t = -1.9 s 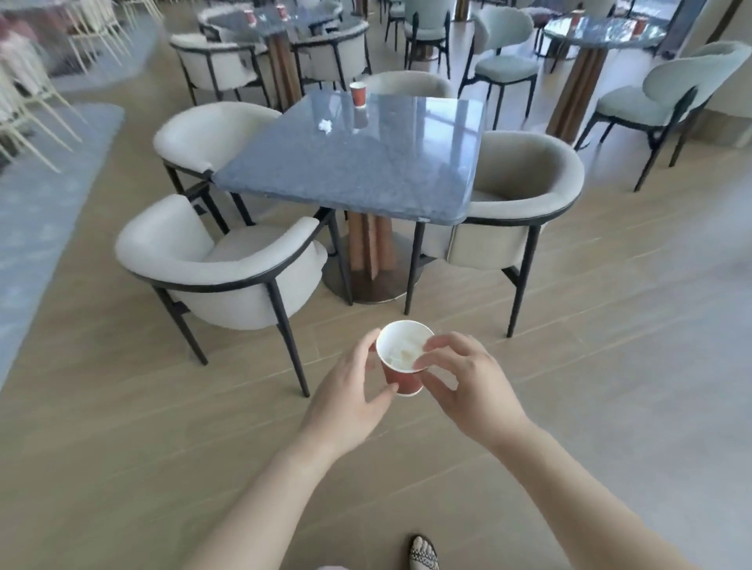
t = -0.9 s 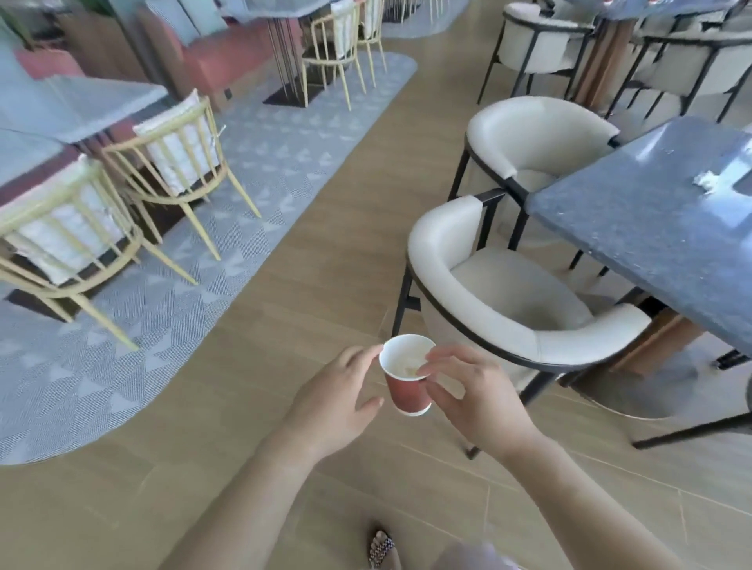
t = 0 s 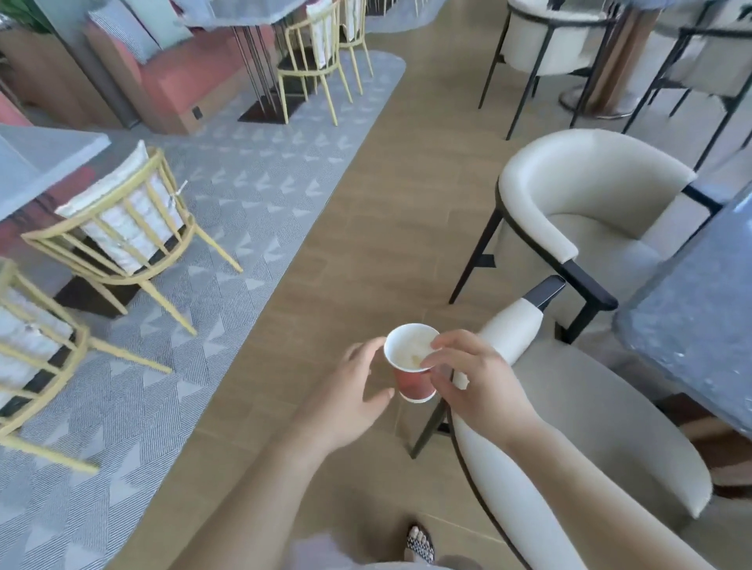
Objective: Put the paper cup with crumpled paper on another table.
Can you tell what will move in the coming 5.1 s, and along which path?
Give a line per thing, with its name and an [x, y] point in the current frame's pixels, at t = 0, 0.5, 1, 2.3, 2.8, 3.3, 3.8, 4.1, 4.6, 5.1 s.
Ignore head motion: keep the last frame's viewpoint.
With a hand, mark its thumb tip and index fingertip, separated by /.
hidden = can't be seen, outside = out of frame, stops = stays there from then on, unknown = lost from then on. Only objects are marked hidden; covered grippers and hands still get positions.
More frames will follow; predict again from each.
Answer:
red paper cup: [414, 362] [376, 245] [381, 172] [537, 59] [641, 65] [734, 82] outside outside outside outside
left hand: [393, 385]/[388, 332] [350, 238]/[351, 206] [352, 154]/[358, 134] [525, 30]/[538, 21] [631, 26]/[651, 21] [731, 32]/outside outside outside outside outside
right hand: [432, 374]/[425, 368] [378, 230]/[374, 224] [377, 152]/[376, 147] [537, 29]/[537, 26] [642, 30]/[645, 25] [737, 39]/[742, 33] outside outside outside outside

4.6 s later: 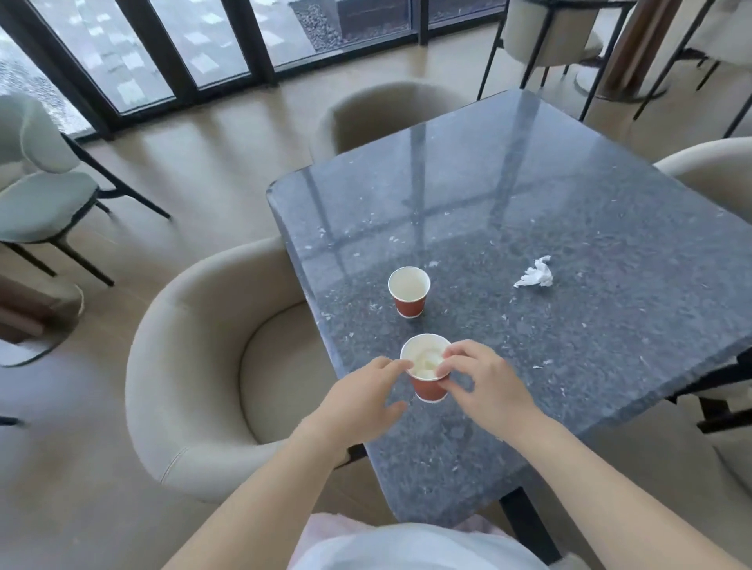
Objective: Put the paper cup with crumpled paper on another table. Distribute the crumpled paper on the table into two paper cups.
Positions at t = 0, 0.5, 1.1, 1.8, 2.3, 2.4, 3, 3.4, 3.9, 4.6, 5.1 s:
red paper cup: [428, 367] [452, 330] [468, 317] [475, 328] [475, 328] [475, 328] [475, 328] [475, 328] [475, 328] [479, 321] [434, 327]
red paper cup: [409, 291] [409, 291] [408, 296] [429, 309] [429, 309] [429, 309] [429, 309] [429, 309] [429, 309] [424, 310] [383, 328]
crumpled white tissue: [536, 275] [536, 275] [536, 275] [536, 275] [530, 277] [528, 279] [469, 263] [434, 284] [445, 287] hidden hidden
left hand: [406, 397]/[414, 355] [408, 342]/[422, 317] [405, 309]/[419, 301] [447, 307]/[440, 298] [429, 285]/[431, 279] [425, 288]/[428, 281] [438, 286]/[437, 274] [427, 284]/[427, 282] [418, 286]/[414, 279] [422, 315]/[432, 311] [375, 331]/[383, 322]
right hand: [443, 383]/[440, 378] [466, 347]/[464, 343] [478, 323]/[478, 320] [509, 291]/[511, 285] [527, 280]/[523, 270] [525, 286]/[524, 274] [466, 267]/[457, 255] [436, 292]/[427, 261] [444, 281]/[440, 270] [474, 326]/[474, 322] [436, 323]/[434, 317]

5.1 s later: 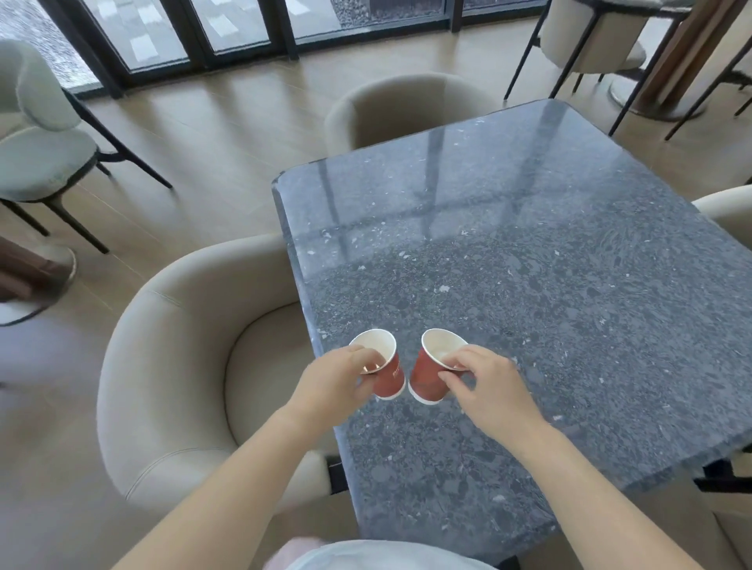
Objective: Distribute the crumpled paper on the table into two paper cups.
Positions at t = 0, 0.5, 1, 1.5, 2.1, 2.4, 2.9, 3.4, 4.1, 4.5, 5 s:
red paper cup: [437, 365] [293, 443] outside outside outside outside outside outside outside outside outside
red paper cup: [381, 363] [222, 465] outside outside outside outside outside outside outside outside outside
left hand: [372, 374]/[382, 364] [192, 509]/[207, 491] outside outside outside outside outside outside outside outside outside
right hand: [442, 375]/[441, 368] [269, 496]/[256, 491] outside outside outside outside outside outside outside outside outside

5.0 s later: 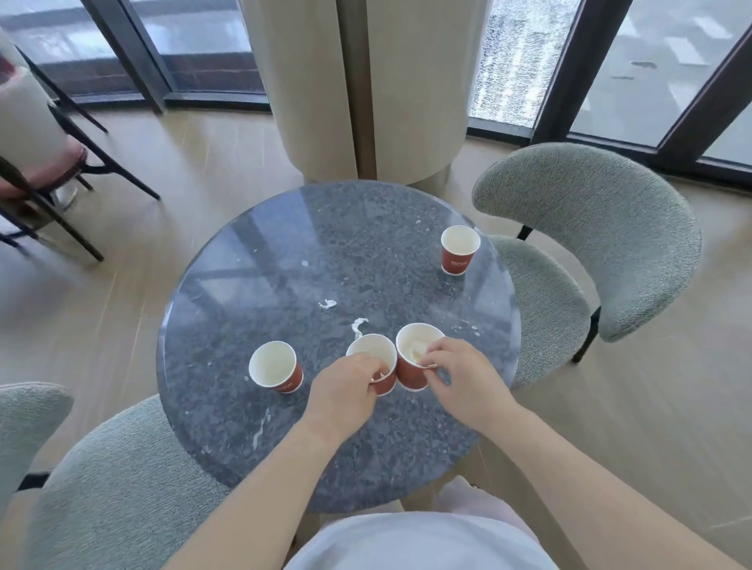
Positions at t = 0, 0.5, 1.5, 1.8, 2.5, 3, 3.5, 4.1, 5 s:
red paper cup: [416, 355] [421, 352] [427, 364] [427, 364] [427, 364] [427, 364] [427, 364] [428, 363] [474, 252]
red paper cup: [376, 361] [383, 365] [383, 373] [383, 373] [383, 373] [383, 373] [383, 373] [383, 358] [437, 276]
small white paper scrap: [328, 303] [328, 303] [328, 303] [327, 304] [336, 309] [377, 343] [381, 368] hidden hidden
twisted white paper scrap: [358, 326] [358, 326] [358, 326] [358, 326] [359, 307] [407, 330] [436, 368] hidden hidden
left hand: [367, 382]/[385, 369] [383, 383]/[388, 365] [331, 309]/[337, 299] [325, 304]/[330, 295] [333, 303]/[338, 299] [383, 336]/[387, 334] [388, 369]/[395, 358] [389, 377]/[407, 365] [436, 275]/[442, 268]
right hand: [429, 371]/[419, 367] [426, 372]/[421, 370] [376, 307]/[373, 305] [362, 313]/[355, 308] [364, 304]/[364, 304] [414, 333]/[414, 330] [433, 373]/[428, 365] [438, 390]/[430, 379] [488, 267]/[481, 261]

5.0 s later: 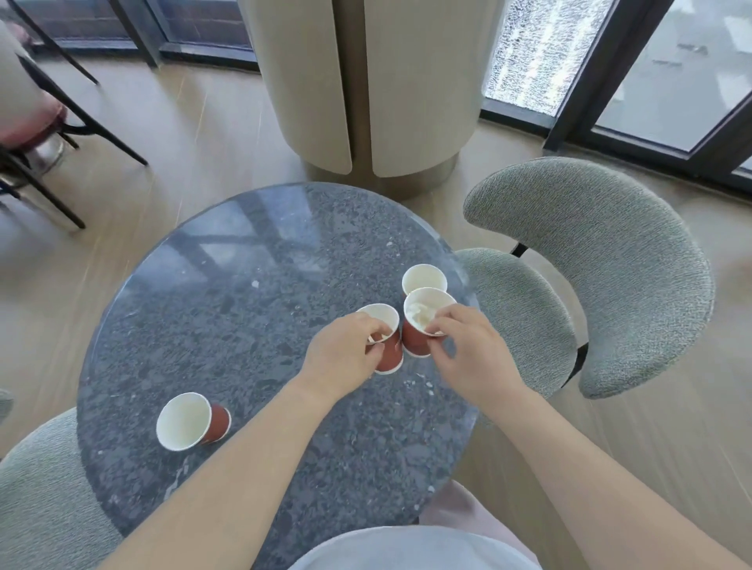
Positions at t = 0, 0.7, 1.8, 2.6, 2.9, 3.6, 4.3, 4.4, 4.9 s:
red paper cup: [425, 320] [422, 280] [320, 357] [228, 411] [243, 415] [277, 395] [288, 344] [277, 355] [195, 460]
red paper cup: [383, 337] [372, 301] [273, 377] [137, 416] [179, 415] [207, 408] [234, 369] [221, 383] [137, 507]
red paper cup: [424, 280] [424, 280] [330, 383] [235, 436] [246, 440] [285, 422] [307, 374] [299, 386] [232, 484]
red paper cup: [193, 422] [193, 422] [193, 422] [193, 422] [193, 422] [222, 432] [273, 384] [264, 397] [192, 510]
left hand: [378, 341]/[389, 330] [370, 309]/[374, 296] [266, 389]/[270, 372] [121, 450]/[136, 434] [160, 444]/[176, 433] [207, 431]/[217, 422] [253, 375]/[254, 375] [240, 392]/[242, 387] [155, 520]/[163, 510]
right hand: [438, 341]/[431, 334] [434, 296]/[428, 293] [329, 370]/[323, 369] [230, 435]/[233, 431] [244, 443]/[245, 437] [285, 415]/[283, 410] [305, 358]/[289, 356] [297, 370]/[280, 365] [224, 475]/[205, 478]

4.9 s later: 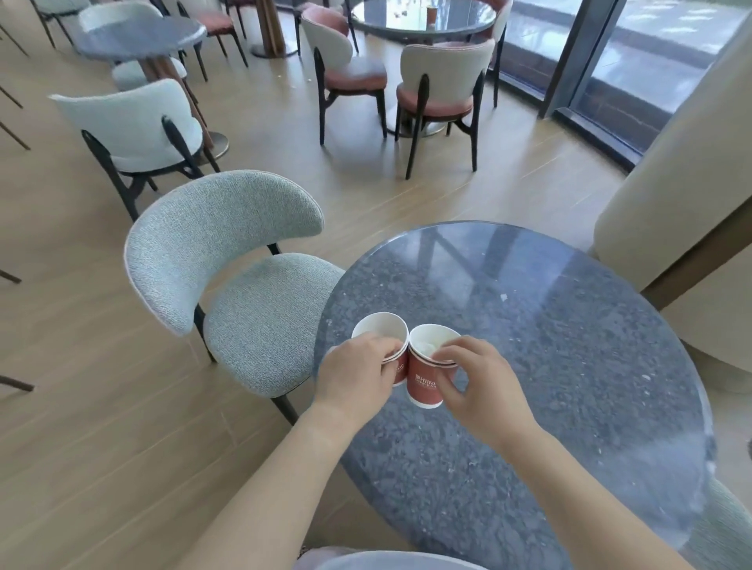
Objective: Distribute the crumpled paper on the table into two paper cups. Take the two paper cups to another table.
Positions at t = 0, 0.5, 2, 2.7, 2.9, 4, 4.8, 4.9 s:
red paper cup: [431, 349] [228, 318] outside outside outside outside outside outside
red paper cup: [384, 337] [181, 318] outside outside outside outside outside outside
red paper cup: [425, 384] [224, 352] outside outside outside outside outside outside
red paper cup: [397, 370] [199, 344] outside outside outside outside outside outside
left hand: [396, 352]/[397, 353] [190, 337]/[201, 332] outside outside outside outside outside outside
right hand: [439, 374]/[431, 363] [235, 343]/[229, 334] outside outside outside outside outside outside

